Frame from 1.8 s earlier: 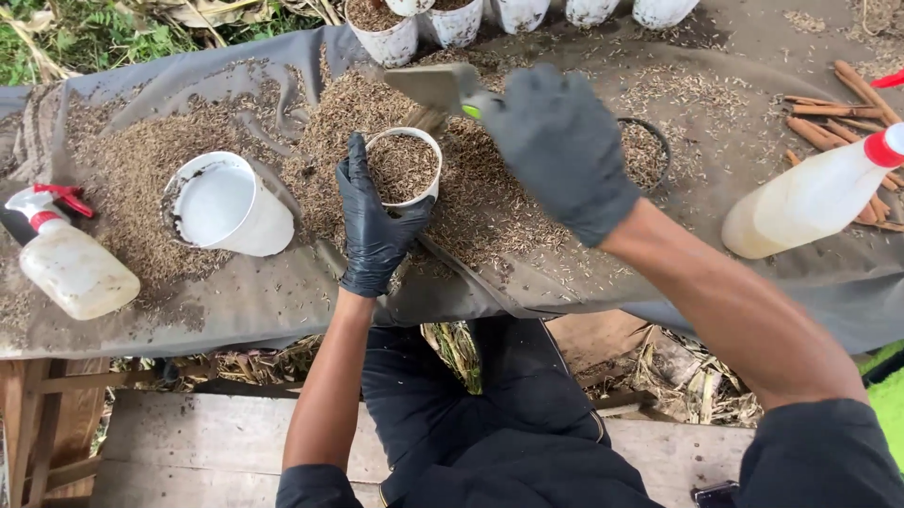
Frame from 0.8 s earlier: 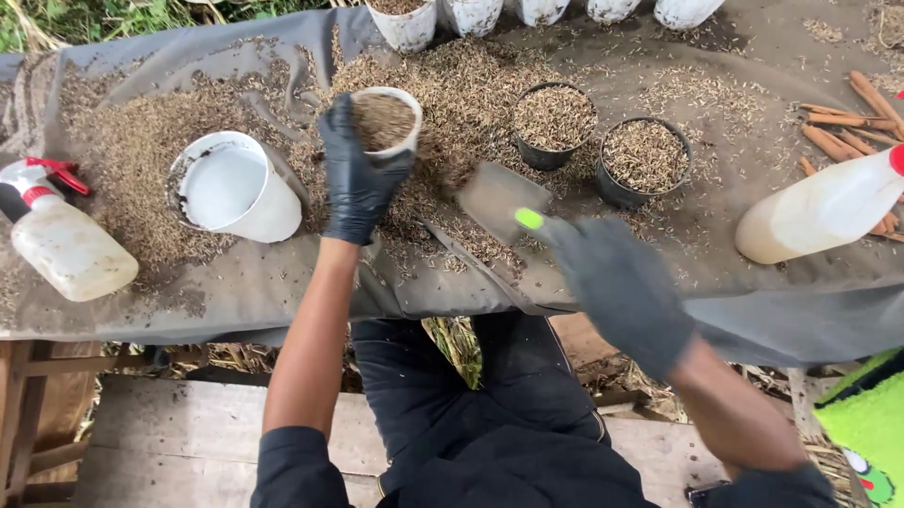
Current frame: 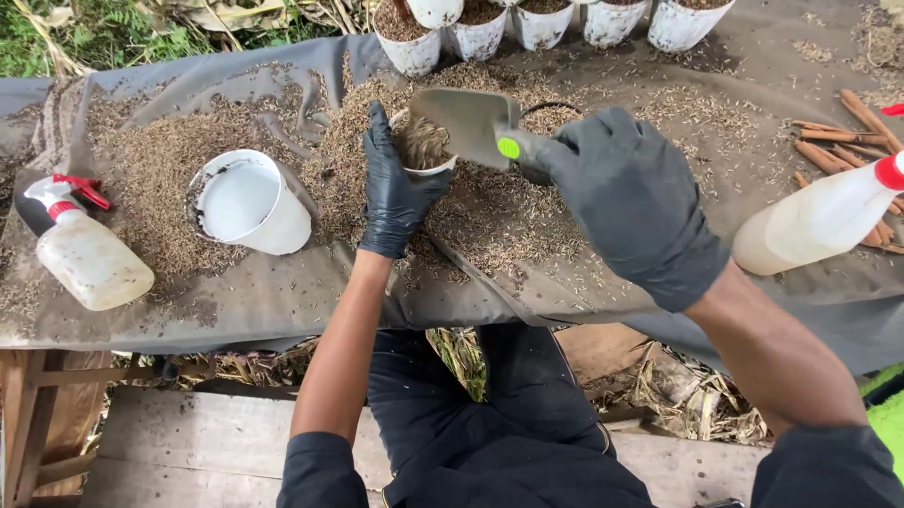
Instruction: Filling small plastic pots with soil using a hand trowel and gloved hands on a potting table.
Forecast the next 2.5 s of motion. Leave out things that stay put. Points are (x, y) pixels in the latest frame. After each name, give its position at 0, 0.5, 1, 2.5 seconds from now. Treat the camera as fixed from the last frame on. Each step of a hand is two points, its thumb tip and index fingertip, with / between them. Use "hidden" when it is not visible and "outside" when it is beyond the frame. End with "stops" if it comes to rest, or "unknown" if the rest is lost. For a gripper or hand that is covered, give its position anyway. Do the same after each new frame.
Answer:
hand trowel with green and grey handle: (492, 138) (538, 220) (500, 182) (473, 176)
white plastic pot of soil: (422, 144) (391, 142) (367, 137) (405, 172)
left hand: (451, 164)/(369, 105) (421, 159)/(348, 109) (408, 148)/(305, 82) (430, 202)/(365, 136)
right hand: (537, 151)/(577, 160) (599, 257)/(572, 233) (544, 221)/(548, 209) (508, 221)/(503, 206)

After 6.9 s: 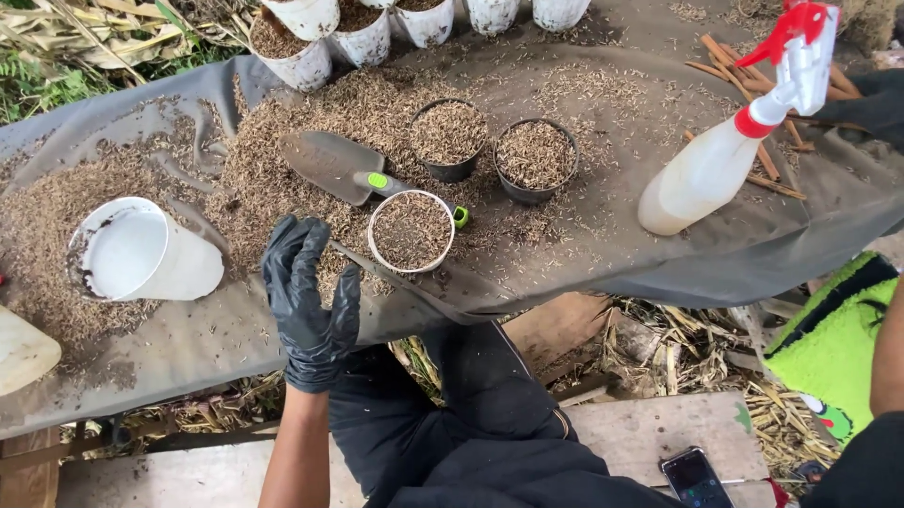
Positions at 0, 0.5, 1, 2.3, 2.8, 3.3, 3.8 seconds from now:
thick brown stem cutting: (842, 80) (842, 80) (841, 20) hidden hidden outside (754, 31)
left hand: (352, 259)/(327, 222) (328, 272)/(304, 239) (319, 273)/(304, 243) (307, 279)/(293, 252) (306, 269)/(293, 244) (302, 272)/(288, 247) (302, 279)/(292, 257)

